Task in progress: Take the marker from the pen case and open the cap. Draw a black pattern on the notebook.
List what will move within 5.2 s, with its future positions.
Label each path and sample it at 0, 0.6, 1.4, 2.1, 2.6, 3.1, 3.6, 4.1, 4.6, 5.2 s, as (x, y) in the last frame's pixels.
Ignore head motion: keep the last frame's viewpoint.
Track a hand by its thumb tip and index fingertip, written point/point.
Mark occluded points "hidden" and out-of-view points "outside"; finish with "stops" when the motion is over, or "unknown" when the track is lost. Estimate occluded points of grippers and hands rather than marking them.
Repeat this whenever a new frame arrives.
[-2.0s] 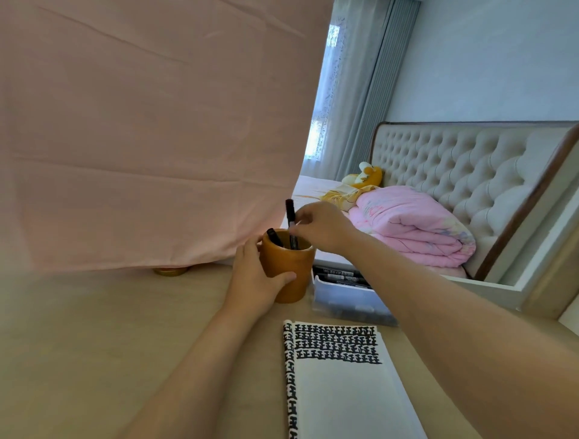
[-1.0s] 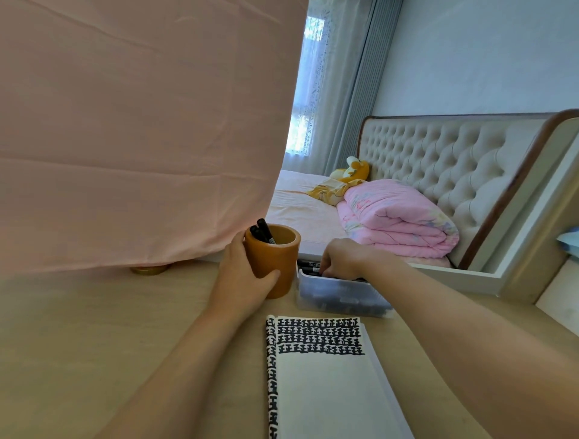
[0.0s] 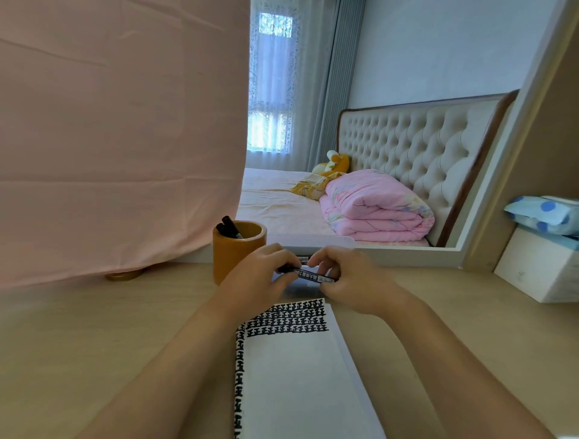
black marker: (308, 274) (324, 258) (265, 305) (275, 296) (274, 301) (286, 311) (289, 324) (288, 328) stops
black marker cap: (286, 268) (315, 291) (247, 305) (201, 315) (208, 331) hidden hidden hidden hidden hidden
left hand: (299, 274)/(303, 263) (321, 275)/(317, 279) (252, 312)/(258, 304) (208, 316)/(215, 308) (220, 329)/(222, 311) (243, 377)/(253, 345) (245, 386)/(258, 346) stops
right hand: (321, 285)/(309, 269) (325, 245)/(315, 246) (260, 306)/(251, 297) (271, 298)/(260, 284) (277, 307)/(251, 274) (258, 318)/(253, 316) (254, 329)/(262, 334) (254, 334)/(262, 338) (254, 333)/(264, 338) (256, 340)/(265, 343)

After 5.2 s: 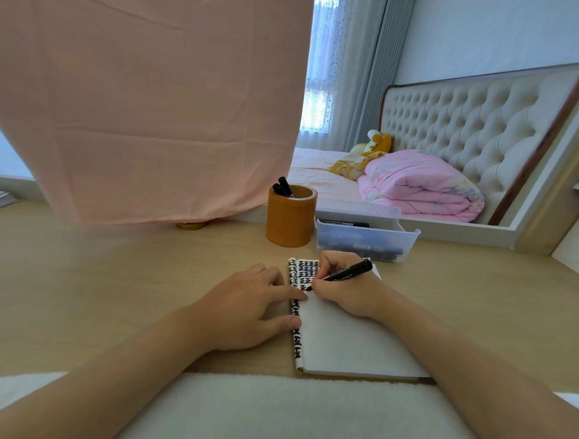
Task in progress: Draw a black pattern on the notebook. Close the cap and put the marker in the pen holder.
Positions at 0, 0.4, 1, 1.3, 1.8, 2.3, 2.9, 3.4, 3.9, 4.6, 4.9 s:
black marker: (341, 275) (347, 253) (329, 253) (313, 258) (297, 264) (294, 266) (329, 235) (308, 164) (288, 186) stops
black marker cap: hidden hidden (264, 262) (264, 257) (276, 264) (276, 265) (313, 211) (310, 143) (287, 181) hidden hidden
left hand: (304, 315)/(313, 287) (287, 280)/(297, 257) (265, 267)/(271, 259) (265, 263)/(272, 253) (274, 265)/(281, 263) (275, 265)/(278, 273) (280, 214)/(272, 195) (295, 228)/(266, 192) (294, 224)/(266, 187) (296, 224)/(269, 187) (295, 211)/(283, 183)
right hand: (310, 283)/(319, 285) (319, 253)/(315, 246) (325, 244)/(317, 245) (311, 258)/(304, 249) (300, 269)/(293, 254) (298, 264)/(290, 265) (324, 226)/(317, 219) (308, 160)/(307, 155) (292, 189)/(291, 186) (341, 226)/(338, 226) (340, 220)/(328, 226)

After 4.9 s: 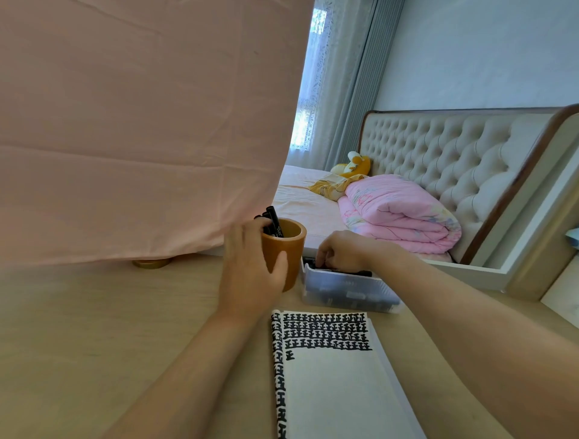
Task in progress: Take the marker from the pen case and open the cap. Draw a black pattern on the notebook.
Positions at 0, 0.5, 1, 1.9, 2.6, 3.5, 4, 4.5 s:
black marker: hidden (342, 268) (345, 253) (342, 288) (307, 317) (326, 306) (344, 327) (345, 337)
black marker cap: hidden hidden (317, 253) (326, 283) (286, 314) (250, 333) hidden hidden
left hand: (282, 255)/(268, 221) (311, 272)/(323, 259) (318, 265)/(319, 231) (330, 289)/(329, 276) (293, 313)/(291, 328) (261, 333)/(265, 311) (298, 384)/(301, 364) (295, 395)/(304, 367)
right hand: (330, 260)/(317, 267) (318, 267)/(314, 270) (365, 255)/(363, 250) (337, 289)/(327, 288) (300, 322)/(287, 310) (326, 292)/(300, 281) (315, 331)/(311, 324) (306, 344)/(317, 350)

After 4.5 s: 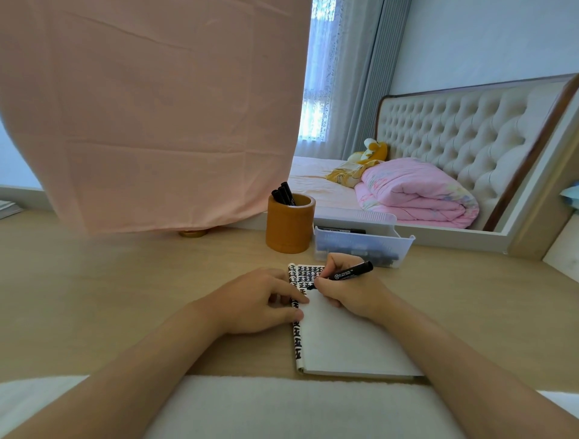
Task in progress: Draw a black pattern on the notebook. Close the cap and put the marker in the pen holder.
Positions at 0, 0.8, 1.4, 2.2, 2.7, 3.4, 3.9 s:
black marker: (344, 274) (345, 279) (344, 280) (342, 255) (322, 261) (305, 272) (302, 271)
black marker cap: hidden hidden hidden (271, 278) (273, 266) (283, 273) (282, 271)
left hand: (305, 310)/(313, 296) (305, 310)/(314, 298) (305, 309)/(314, 296) (273, 272)/(281, 250) (274, 269)/(280, 262) (286, 273)/(295, 277) (286, 275)/(295, 271)
right hand: (314, 281)/(323, 284) (314, 286)/(323, 289) (312, 287)/(321, 289) (334, 254)/(316, 236) (320, 265)/(316, 250) (310, 277)/(302, 260) (304, 272)/(294, 268)

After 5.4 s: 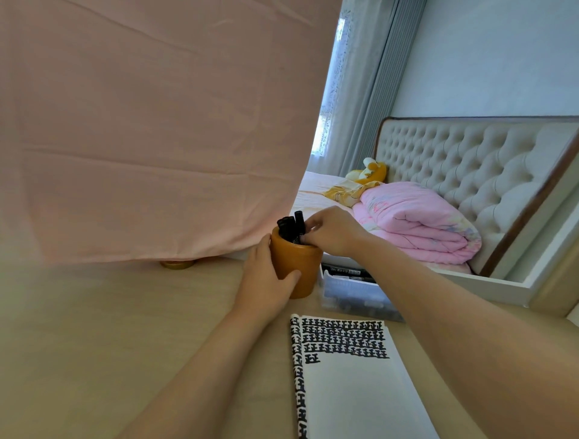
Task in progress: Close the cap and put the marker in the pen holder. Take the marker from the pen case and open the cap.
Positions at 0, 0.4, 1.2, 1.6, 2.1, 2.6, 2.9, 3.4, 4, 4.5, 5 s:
black marker: hidden hidden hidden hidden (362, 277) (376, 277) (370, 295) (365, 304) (331, 327) (322, 331) (324, 332)
black marker cap: hidden hidden hidden hidden (333, 268) (346, 266) (346, 285) (347, 296) (312, 326) (303, 327) (304, 330)
left hand: (298, 272)/(277, 231) (301, 269)/(275, 228) (298, 267)/(274, 227) (339, 282)/(350, 267) (335, 280)/(341, 265) (345, 284)/(348, 254) (347, 292)/(352, 276) (349, 301)/(350, 287) (318, 335)/(318, 319) (307, 326)/(308, 323) (306, 326)/(307, 336)
right hand: (299, 234)/(298, 229) (337, 232)/(330, 232) (339, 272)/(334, 274) (329, 278)/(335, 283) (336, 268)/(335, 267) (389, 289)/(392, 285) (383, 305)/(371, 290) (362, 300)/(359, 315) (331, 326)/(314, 310) (327, 330)/(310, 315) (327, 331)/(314, 318)

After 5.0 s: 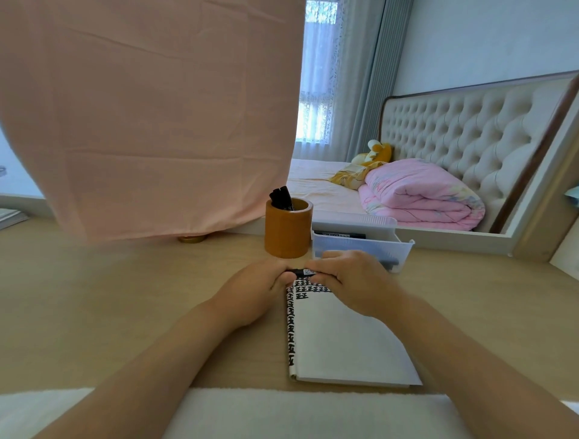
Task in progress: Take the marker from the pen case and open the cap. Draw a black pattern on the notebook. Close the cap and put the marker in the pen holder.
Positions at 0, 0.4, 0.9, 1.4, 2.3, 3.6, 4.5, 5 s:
black marker: (308, 272) (326, 267) (336, 256) (346, 272) (343, 282) (351, 273) (331, 264) (318, 268)
black marker cap: (291, 272) (262, 271) (268, 283) hidden hidden hidden (270, 271) (276, 269)
left hand: (292, 269)/(295, 279) (268, 272)/(273, 265) (280, 279)/(284, 259) (308, 306)/(307, 273) (310, 304)/(307, 274) (312, 304)/(309, 274) (275, 271)/(281, 268) (282, 272)/(285, 262)
right hand: (308, 270)/(299, 263) (325, 268)/(314, 262) (332, 263)/(315, 237) (316, 276)/(323, 282) (313, 288)/(323, 289) (318, 277)/(328, 281) (325, 258)/(323, 252) (319, 268)/(309, 259)

